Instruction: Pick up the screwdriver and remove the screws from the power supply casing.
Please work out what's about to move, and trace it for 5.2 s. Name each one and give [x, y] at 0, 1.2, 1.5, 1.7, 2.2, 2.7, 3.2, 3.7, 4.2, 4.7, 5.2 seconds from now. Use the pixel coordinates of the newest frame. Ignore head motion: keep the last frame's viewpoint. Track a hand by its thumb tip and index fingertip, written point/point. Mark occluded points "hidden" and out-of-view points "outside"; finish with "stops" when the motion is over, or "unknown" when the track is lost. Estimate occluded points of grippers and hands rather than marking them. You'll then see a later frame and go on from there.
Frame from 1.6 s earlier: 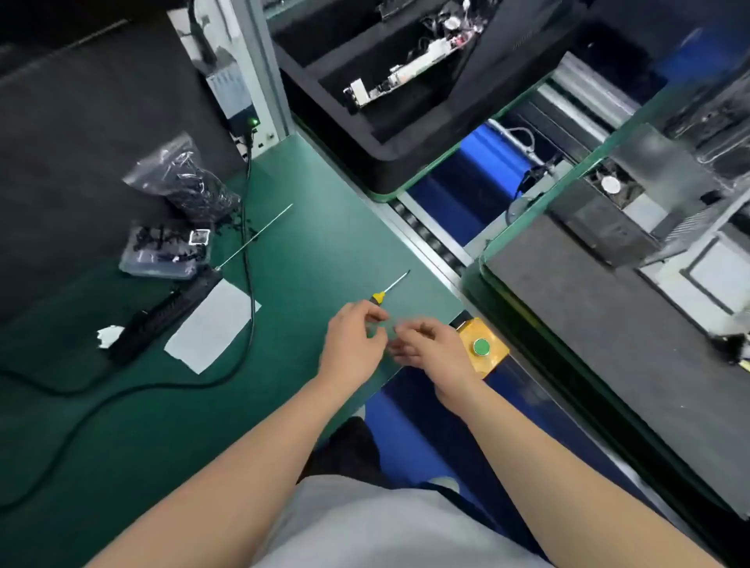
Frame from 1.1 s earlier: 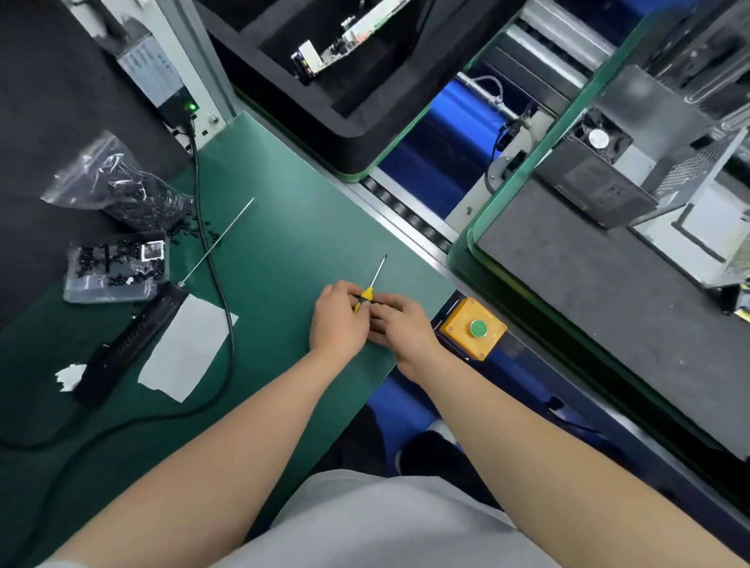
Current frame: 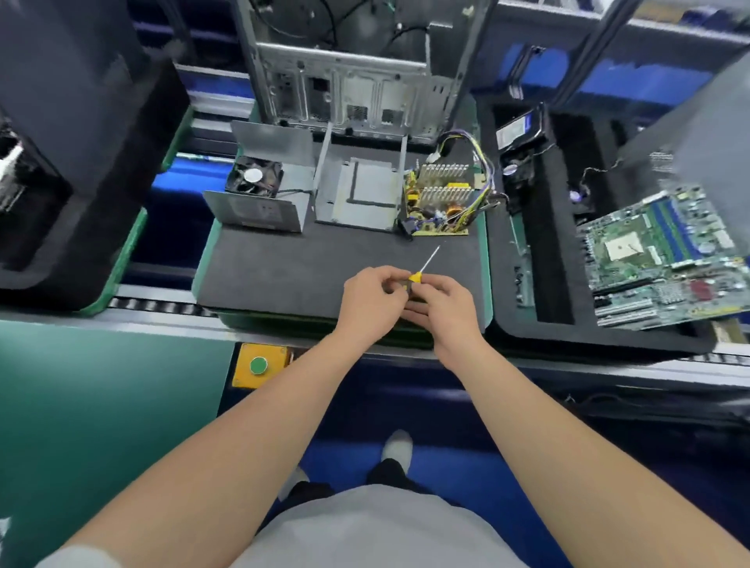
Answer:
yellow and black screwdriver: [416, 278] [447, 295] [453, 291] stops
power supply circuit board with wires: [439, 199] [439, 199] [439, 199] [439, 199] [439, 199] [436, 209] [431, 207] [451, 203] [437, 160] [416, 166] [401, 180]
perforated metal power supply casing base: [361, 190] [361, 190] [361, 190] [361, 190] [361, 190] [361, 190] [369, 191] [369, 193] [378, 192] [378, 210] [394, 220]
left hand: [401, 287]/[412, 274] [422, 251]/[433, 245] [388, 215]/[403, 207] [375, 192]/[387, 185] [405, 165]/[414, 157] [408, 175]/[428, 166] [353, 148]/[371, 138] [331, 174]/[357, 152] [341, 168]/[360, 134] [373, 190]/[347, 167] [399, 195]/[367, 173]
right hand: [414, 288]/[414, 280] [457, 250]/[466, 249] [432, 219]/[439, 217] [426, 199]/[429, 192] [477, 157]/[492, 149] [430, 185]/[466, 171] [417, 191]/[459, 164] [443, 177]/[485, 157] [431, 135]/[477, 96] [418, 156]/[442, 100] [415, 181]/[418, 115]

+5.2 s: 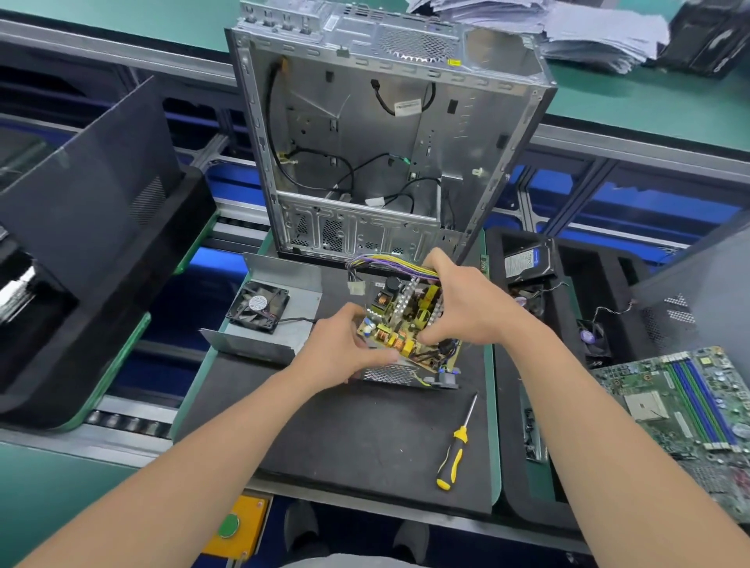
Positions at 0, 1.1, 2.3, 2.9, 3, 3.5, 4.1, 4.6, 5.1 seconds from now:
power supply circuit board with wires: [405, 320] [404, 322] [397, 327] [407, 333] [408, 333] [408, 334] [398, 342] stops
left hand: [401, 353]/[370, 320] [401, 328]/[400, 284] [400, 345]/[377, 296] [399, 330]/[393, 300] [400, 330]/[393, 299] [398, 323]/[387, 297] [392, 330]/[378, 301] [394, 330]/[367, 303] [353, 331]/[356, 319]
right hand: [418, 342]/[425, 277] [419, 343]/[415, 280] [410, 353]/[411, 304] [475, 255]/[468, 285] [490, 261]/[478, 283] [448, 290]/[448, 298] [446, 300]/[449, 313] [440, 302]/[443, 302] [434, 342]/[441, 347]

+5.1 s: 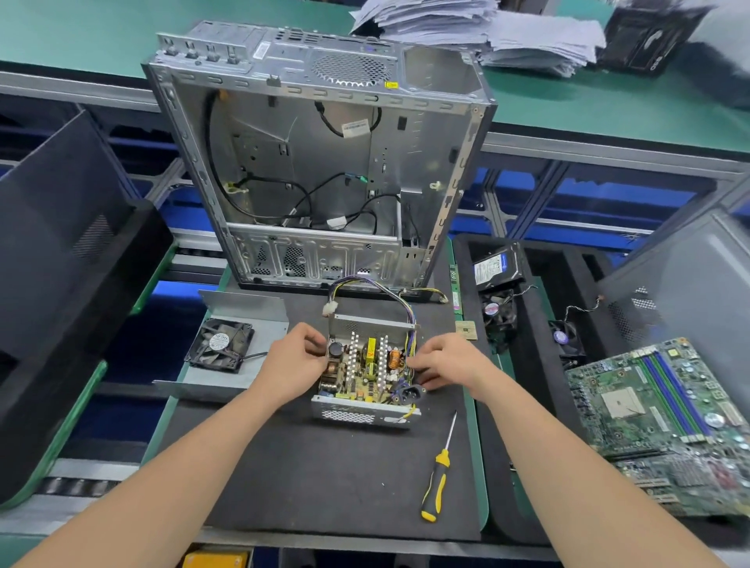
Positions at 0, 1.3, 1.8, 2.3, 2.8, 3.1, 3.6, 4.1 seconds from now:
power supply circuit board with wires: [368, 370] [365, 369] [361, 365] [362, 366] [387, 380] [382, 348] [384, 360] [382, 378]
left hand: [323, 361]/[324, 348] [326, 376]/[320, 345] [330, 364]/[325, 343] [323, 364]/[324, 340] [383, 357]/[397, 355] [403, 392]/[410, 384] [393, 393]/[395, 372] [381, 368]/[393, 365]
right hand: [407, 363]/[415, 367] [372, 360]/[397, 366] [381, 352]/[395, 367] [376, 348]/[401, 371] [409, 377]/[410, 381] [414, 405]/[403, 384] [399, 398]/[390, 383] [414, 417]/[402, 392]

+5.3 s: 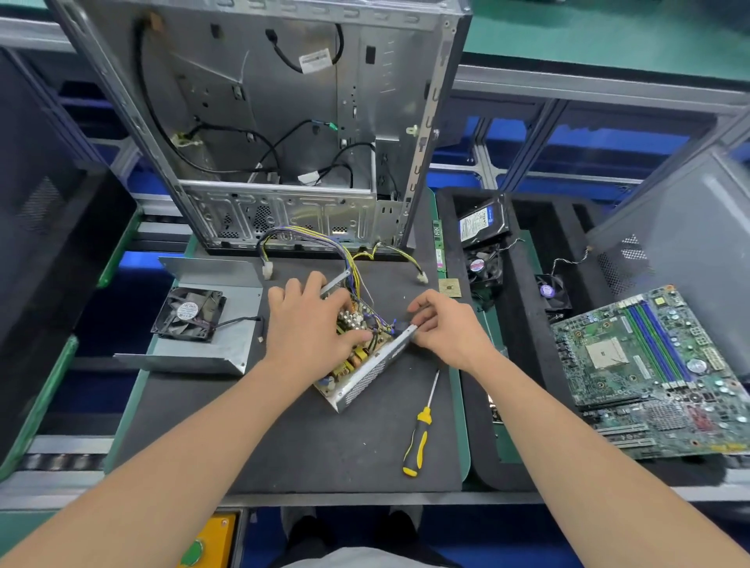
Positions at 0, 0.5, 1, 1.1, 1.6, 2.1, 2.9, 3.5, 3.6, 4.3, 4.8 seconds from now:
power supply circuit board with wires: [355, 337] [356, 350] [333, 336] stops
perforated metal power supply casing base: [366, 361] [377, 356] [349, 340] stops
left hand: [373, 331]/[343, 311] [375, 314]/[348, 303] [492, 353]/[500, 350] [501, 365]/[511, 365] [497, 388]/[496, 386] [497, 396]/[500, 395] [495, 385]/[498, 377] [469, 319]/[472, 322] [469, 319]/[472, 323] [477, 312]/[493, 316] [486, 303]/[499, 310]
right hand: [420, 340]/[412, 317] [433, 330]/[430, 319] [518, 353]/[515, 345] [531, 365]/[530, 356] [538, 375]/[549, 367] [539, 375]/[549, 368] [537, 375]/[549, 368] [538, 373]/[550, 366] [538, 373]/[552, 367] [486, 374]/[481, 373] [485, 375]/[490, 382]

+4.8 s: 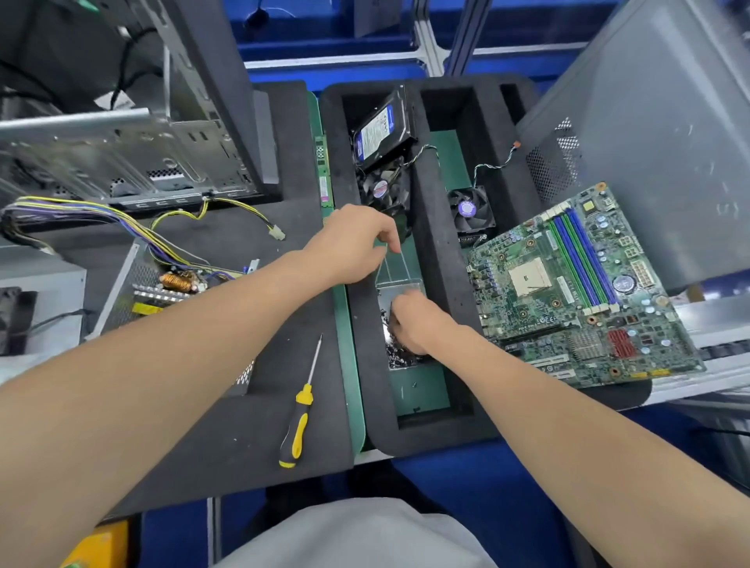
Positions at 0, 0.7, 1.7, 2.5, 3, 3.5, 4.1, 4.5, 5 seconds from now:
yellow and black screwdriver: [302, 404] [302, 404] [310, 376] [192, 262] [174, 258] [162, 260] [160, 258] [163, 252] [197, 256]
power supply circuit board with wires: [173, 299] [173, 299] [173, 299] [173, 299] [173, 299] [173, 299] [173, 299] [173, 299] [166, 343]
perforated metal power supply casing base: [146, 302] [146, 302] [146, 302] [146, 302] [146, 302] [146, 302] [146, 302] [146, 302] [153, 356]
small screw: hidden [371, 236] hidden hidden [121, 234] [122, 237] [127, 244] [99, 234] [148, 214]
left hand: [377, 242]/[396, 247] [363, 244]/[372, 236] [196, 266]/[197, 265] [137, 248]/[124, 251] [113, 242]/[114, 232] [110, 241]/[113, 237] [119, 246]/[118, 248] [63, 209]/[107, 205] [94, 257]/[141, 257]
right hand: [399, 321]/[403, 329] [381, 238]/[394, 226] [321, 339]/[322, 359] [218, 264]/[173, 242] [218, 266]/[177, 247] [208, 265]/[161, 247] [195, 250]/[174, 239] [195, 245]/[176, 233] [212, 291]/[196, 240]

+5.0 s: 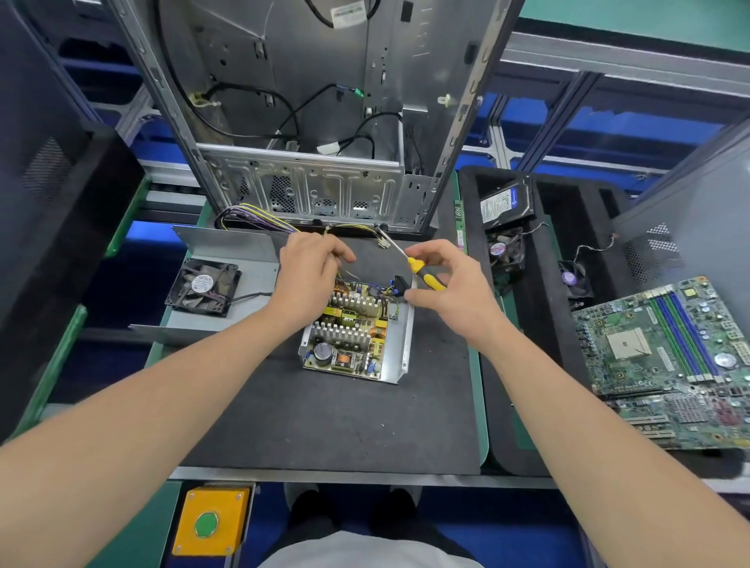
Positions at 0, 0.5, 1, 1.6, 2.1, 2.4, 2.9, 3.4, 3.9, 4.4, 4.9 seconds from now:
yellow and black screwdriver: [417, 267] [427, 252] [431, 240] [452, 249] [458, 266] [464, 274] [436, 272] [433, 273] [432, 270] [427, 269] [422, 270]
power supply circuit board with wires: [348, 331] [381, 332] [422, 325] [403, 322] stops
perforated metal power supply casing base: [369, 334] [404, 324] [435, 317] [413, 315] [410, 314] [413, 316] [403, 318] stops
small screw: [381, 232] [388, 222] [388, 216] [410, 227] [412, 255] [420, 272] [409, 284] hidden hidden hidden hidden
left hand: [322, 255]/[350, 261] [325, 286]/[354, 277] [365, 300]/[378, 291] [405, 271]/[393, 263] [402, 275]/[399, 274] [403, 278]/[401, 274] [400, 276]/[402, 275] [400, 276]/[403, 276] [401, 275]/[404, 273] [403, 275]/[405, 272] [396, 281]/[401, 268]
right hand: [406, 297]/[408, 257] [416, 280]/[419, 245] [429, 265]/[424, 234] [460, 263]/[445, 242] [467, 277]/[462, 260] [478, 280]/[471, 270] [445, 279]/[439, 266] [443, 281]/[437, 266] [439, 277]/[433, 264] [435, 275]/[428, 262] [432, 275]/[422, 262]

